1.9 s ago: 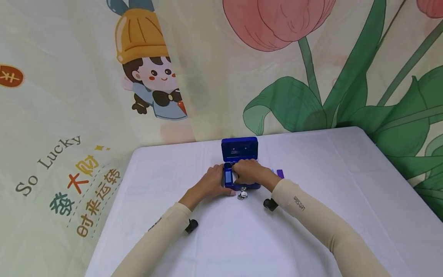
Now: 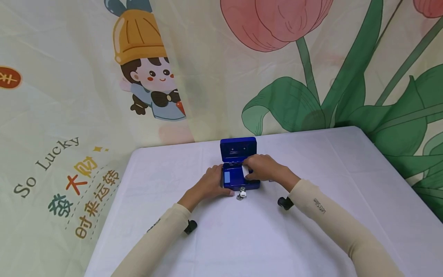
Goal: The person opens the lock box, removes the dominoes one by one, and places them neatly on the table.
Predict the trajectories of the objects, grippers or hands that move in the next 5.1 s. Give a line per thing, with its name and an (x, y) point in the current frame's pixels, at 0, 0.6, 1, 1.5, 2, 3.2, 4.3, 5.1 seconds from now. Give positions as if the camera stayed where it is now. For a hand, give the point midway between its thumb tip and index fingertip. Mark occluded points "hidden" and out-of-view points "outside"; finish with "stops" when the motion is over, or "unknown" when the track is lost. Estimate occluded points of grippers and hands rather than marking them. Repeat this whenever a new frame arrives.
white domino: (245, 171) (250, 171) (256, 169) (262, 169) (271, 172) (286, 174) (288, 174) hidden
right hand: (232, 172) (237, 171) (242, 170) (248, 170) (258, 172) (273, 174) (274, 175) (266, 172)

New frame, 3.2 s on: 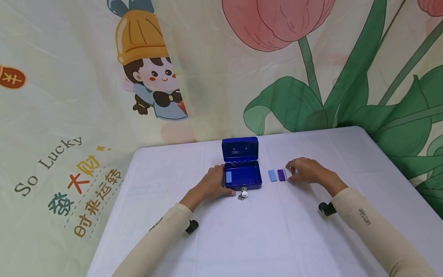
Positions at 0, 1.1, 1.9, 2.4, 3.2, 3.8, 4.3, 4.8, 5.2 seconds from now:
right hand: (275, 174) (276, 175) (267, 172) (245, 170) (224, 176) (219, 176) stops

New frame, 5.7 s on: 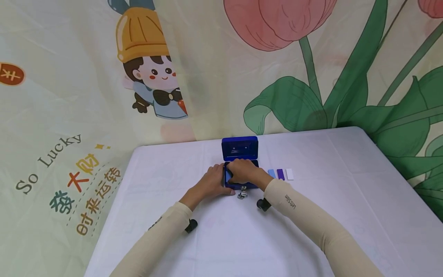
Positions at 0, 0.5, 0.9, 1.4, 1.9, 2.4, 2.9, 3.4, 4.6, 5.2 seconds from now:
light blue domino: (228, 175) (230, 175) (231, 175) (234, 174) (237, 174) (241, 173) (246, 172) (253, 171) (274, 168) (285, 170)
right hand: (216, 176) (219, 175) (220, 175) (222, 175) (225, 174) (230, 175) (234, 174) (240, 171) (260, 169) (271, 171)

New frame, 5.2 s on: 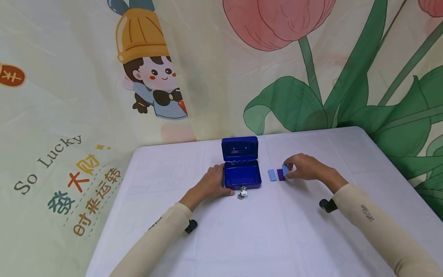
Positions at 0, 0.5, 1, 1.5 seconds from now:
light blue domino: (285, 170) (292, 171) (296, 173) (298, 174)
right hand: (271, 172) (278, 172) (283, 174) (283, 175)

